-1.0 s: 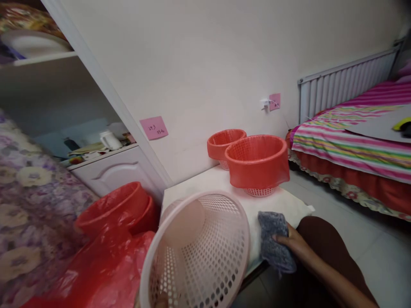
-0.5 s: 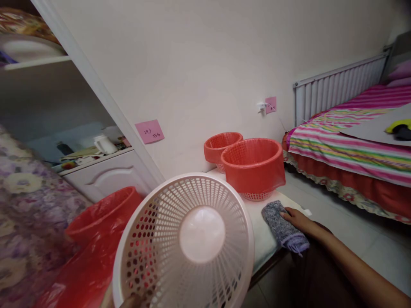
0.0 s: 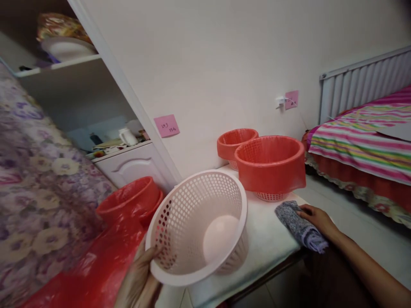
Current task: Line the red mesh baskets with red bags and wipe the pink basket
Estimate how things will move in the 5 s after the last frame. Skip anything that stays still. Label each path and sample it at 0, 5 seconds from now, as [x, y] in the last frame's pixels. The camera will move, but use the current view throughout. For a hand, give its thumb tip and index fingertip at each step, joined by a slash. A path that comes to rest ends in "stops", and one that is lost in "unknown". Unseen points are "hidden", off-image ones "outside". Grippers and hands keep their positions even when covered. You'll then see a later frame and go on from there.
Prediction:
pink mesh basket: [200, 228] [216, 222]

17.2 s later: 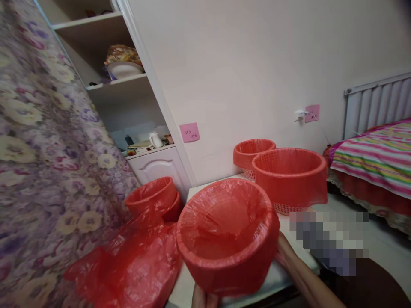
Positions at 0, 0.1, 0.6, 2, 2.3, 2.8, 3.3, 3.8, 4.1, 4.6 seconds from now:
pink mesh basket: [227, 237] [230, 233] [230, 233] [229, 233] [228, 232] [247, 233] [244, 233] [243, 231] [246, 230] [248, 231]
red plastic bag: [228, 237] [230, 232] [230, 231] [229, 231] [228, 230] [247, 228] [243, 228] [243, 227] [246, 227] [247, 228]
left hand: [216, 280]/[211, 267] [213, 273]/[212, 264] [205, 263]/[204, 260] [210, 266]/[207, 257] [209, 261]/[204, 245] [221, 271]/[229, 271] [227, 278]/[223, 273] [213, 263]/[213, 257] [218, 270]/[217, 270] [206, 265]/[205, 259]
right hand: [261, 225]/[259, 222] [258, 223]/[257, 220] [272, 245]/[268, 240] [269, 257]/[269, 247] [267, 255]/[263, 244] [275, 228]/[272, 226] [273, 241]/[272, 234] [276, 243]/[275, 238] [276, 248]/[275, 239] [276, 247]/[274, 241]

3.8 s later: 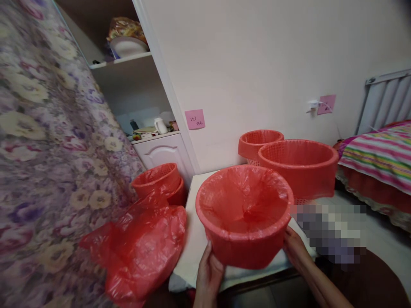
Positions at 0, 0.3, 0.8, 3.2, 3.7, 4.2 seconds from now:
left hand: [214, 244]/[214, 238] [219, 250]/[217, 250] [208, 245]/[206, 239] [214, 231]/[218, 234] unknown

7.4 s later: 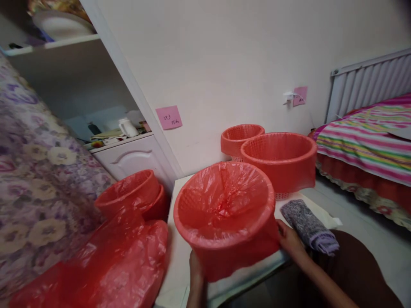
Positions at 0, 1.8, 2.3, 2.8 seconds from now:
pink mesh basket: [225, 219] [209, 233] [208, 226] [207, 227]
red plastic bag: [225, 215] [210, 227] [216, 213] [212, 216]
right hand: [271, 230]/[270, 223] [256, 237]/[252, 233] [254, 225]/[249, 224] [256, 229]/[250, 226]

